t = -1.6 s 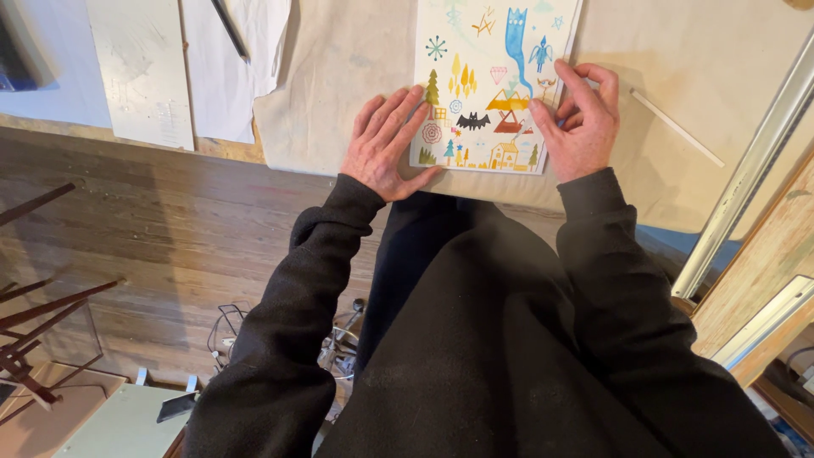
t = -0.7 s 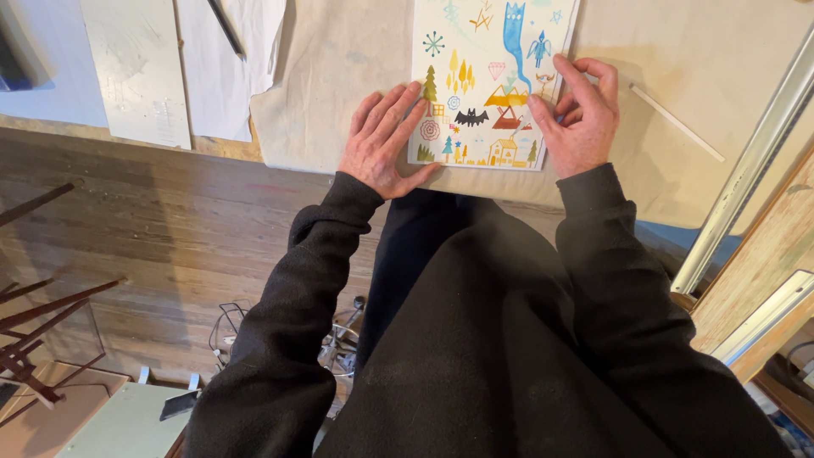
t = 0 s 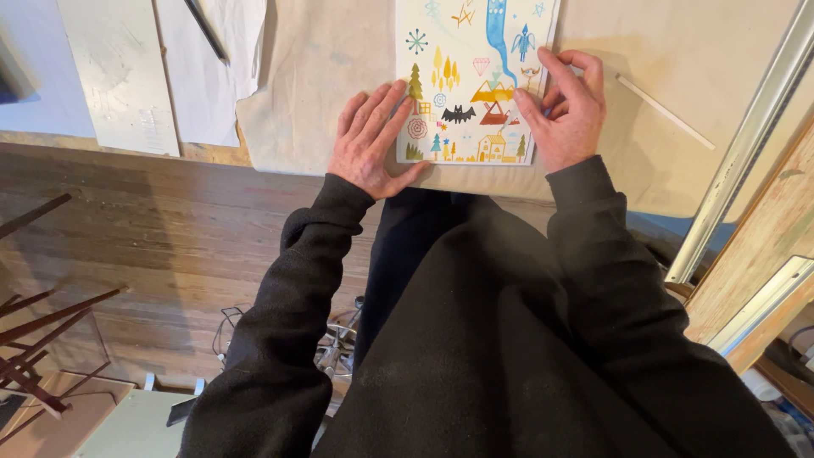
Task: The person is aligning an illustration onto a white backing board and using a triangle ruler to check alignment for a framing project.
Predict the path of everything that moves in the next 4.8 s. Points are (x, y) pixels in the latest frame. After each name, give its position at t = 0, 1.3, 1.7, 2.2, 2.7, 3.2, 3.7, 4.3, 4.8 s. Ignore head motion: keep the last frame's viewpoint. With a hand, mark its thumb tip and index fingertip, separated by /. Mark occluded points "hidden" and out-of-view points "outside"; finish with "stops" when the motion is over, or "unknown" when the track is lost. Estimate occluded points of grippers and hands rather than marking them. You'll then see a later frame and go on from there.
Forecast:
left hand: (428, 160)/(411, 97) (428, 161)/(411, 99) (428, 161)/(412, 100) (429, 162)/(411, 100) (429, 163)/(411, 100) (431, 155)/(412, 99) (452, 116)/(445, 52) stops
right hand: (520, 96)/(538, 52) (520, 97)/(537, 55) (520, 97)/(537, 54) (519, 97)/(536, 56) (519, 98)/(536, 57) (519, 99)/(536, 58) (517, 98)/(534, 57) (481, 103)/(513, 27) (510, 85)/(524, 25)

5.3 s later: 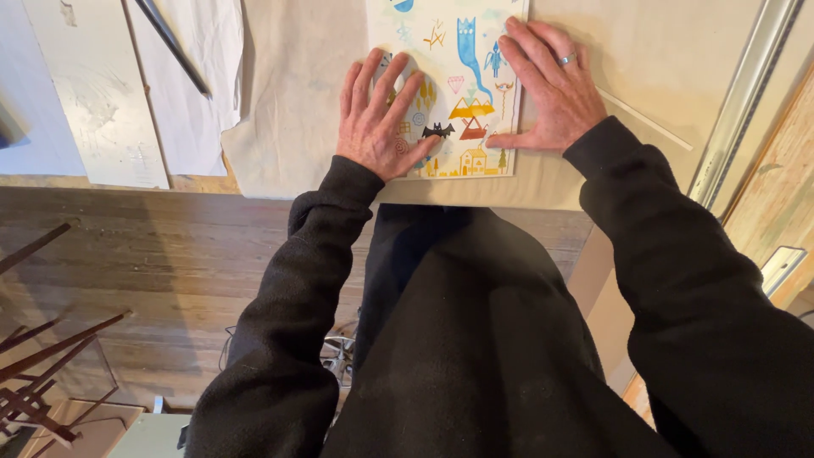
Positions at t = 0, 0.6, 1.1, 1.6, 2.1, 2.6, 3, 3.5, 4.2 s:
left hand: (439, 130)/(421, 72) (409, 186)/(384, 103) (406, 180)/(387, 104) stops

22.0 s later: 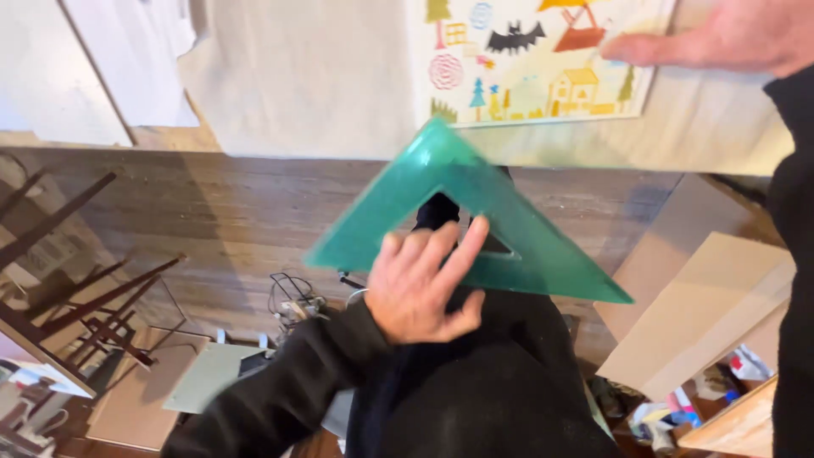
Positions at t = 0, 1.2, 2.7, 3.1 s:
colorful illustration sheet: (541, 32) (638, 30) (633, 31) (603, 11)
green triangle ruler: (452, 223) (492, 194) (492, 197) (489, 202)
left hand: (478, 282)/(481, 217) (525, 235)/(497, 179) stops
right hand: (632, 61)/(612, 20) (724, 46)/(712, 12) (727, 49)/(719, 27) (686, 63)/outside

